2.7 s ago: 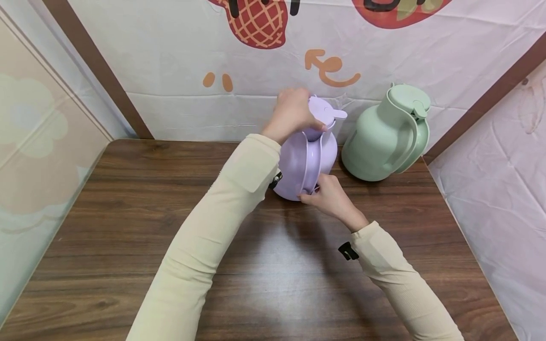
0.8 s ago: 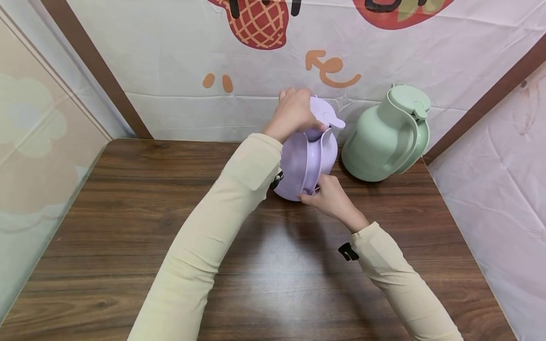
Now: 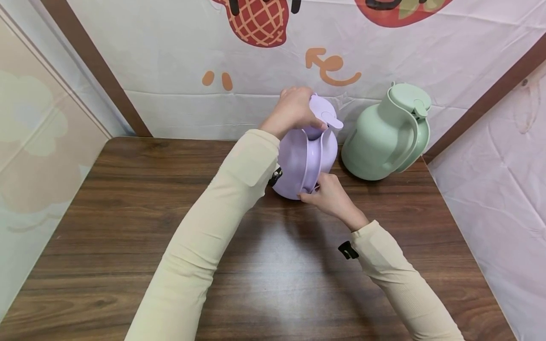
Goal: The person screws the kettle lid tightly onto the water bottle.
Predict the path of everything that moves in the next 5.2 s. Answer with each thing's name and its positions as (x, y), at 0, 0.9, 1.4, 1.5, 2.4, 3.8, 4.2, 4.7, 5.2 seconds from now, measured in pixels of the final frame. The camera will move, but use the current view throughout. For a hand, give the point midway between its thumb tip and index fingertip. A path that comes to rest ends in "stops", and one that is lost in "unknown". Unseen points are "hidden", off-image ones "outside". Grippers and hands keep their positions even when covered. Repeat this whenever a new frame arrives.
left hand: (307, 114) (307, 111) (308, 109) (308, 110) (296, 113) (304, 122) (315, 128) stops

